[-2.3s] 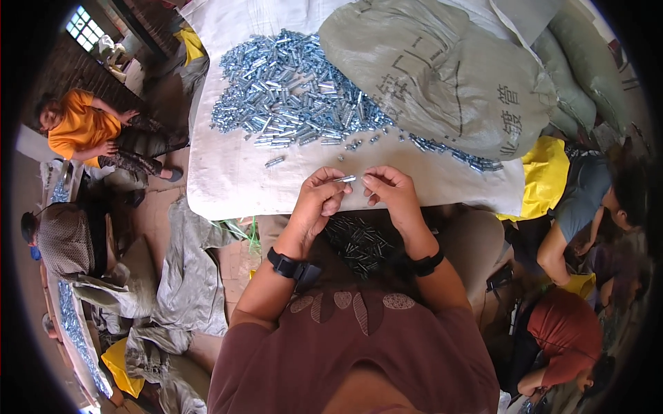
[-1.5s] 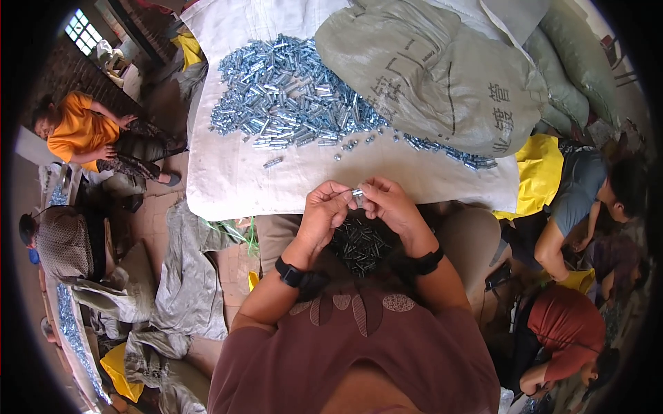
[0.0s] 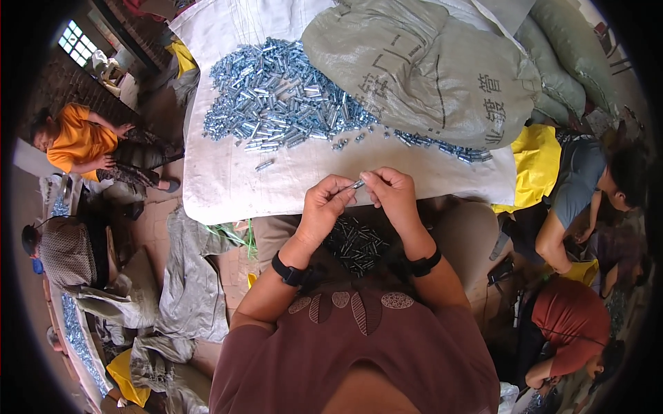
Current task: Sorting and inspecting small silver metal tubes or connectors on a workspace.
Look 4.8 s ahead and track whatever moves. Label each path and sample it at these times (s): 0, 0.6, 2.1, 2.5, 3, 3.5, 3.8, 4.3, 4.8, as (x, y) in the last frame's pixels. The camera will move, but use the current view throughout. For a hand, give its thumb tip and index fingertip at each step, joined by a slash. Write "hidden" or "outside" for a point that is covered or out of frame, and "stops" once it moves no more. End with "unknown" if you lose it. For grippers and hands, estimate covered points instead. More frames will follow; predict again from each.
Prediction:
silver metal tube: (355, 185) (350, 198) hidden hidden hidden hidden hidden hidden hidden
silver metal tube: hidden hidden (349, 179) (349, 184) (354, 188) (351, 202) hidden hidden hidden
silver metal tube: hidden hidden (332, 146) (332, 146) (332, 146) (332, 146) (331, 147) (337, 168) (358, 185)
small silver cone nut: hidden hidden (360, 178) (364, 177) (358, 186) (355, 206) hidden hidden hidden
small silver cone nut: hidden hidden (346, 143) (346, 143) (346, 143) (346, 143) (346, 145) (356, 165) (365, 181)
left hand: (352, 192)/(352, 188) (340, 197)/(345, 195) (348, 185)/(348, 177) (349, 190)/(350, 184) (352, 194)/(356, 190) (347, 202)/(353, 200) (334, 163)/(338, 153) (334, 176)/(332, 169) (353, 193)/(355, 185)
right hand: (365, 174)/(364, 181) (352, 185)/(347, 192) (365, 176)/(361, 176) (368, 172)/(364, 176) (360, 179)/(362, 183) (355, 189)/(348, 198) (350, 159)/(354, 150) (359, 162)/(357, 161) (371, 177)/(366, 179)

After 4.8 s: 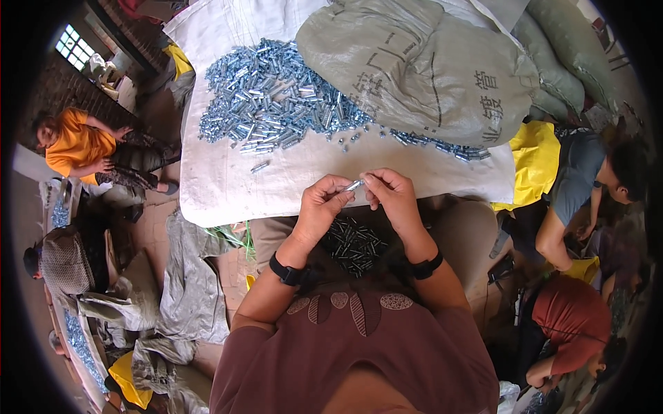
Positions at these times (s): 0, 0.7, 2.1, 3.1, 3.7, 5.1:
silver metal tube: hidden hidden (356, 181) (349, 214) hidden hidden
silver metal tube: hidden hidden (306, 155) (306, 155) (336, 173) hidden
small silver cone nut: (360, 181) (355, 199) hidden hidden hidden hidden
left hand: (349, 194)/(351, 185) (345, 199)/(349, 195) (353, 186)/(354, 180) (330, 189)/(330, 185) (330, 177)/(331, 171) (335, 173)/(337, 169)
right hand: (367, 177)/(362, 179) (357, 188)/(350, 192) (369, 173)/(363, 174) (340, 163)/(342, 163) (358, 169)/(353, 164) (354, 155)/(358, 146)

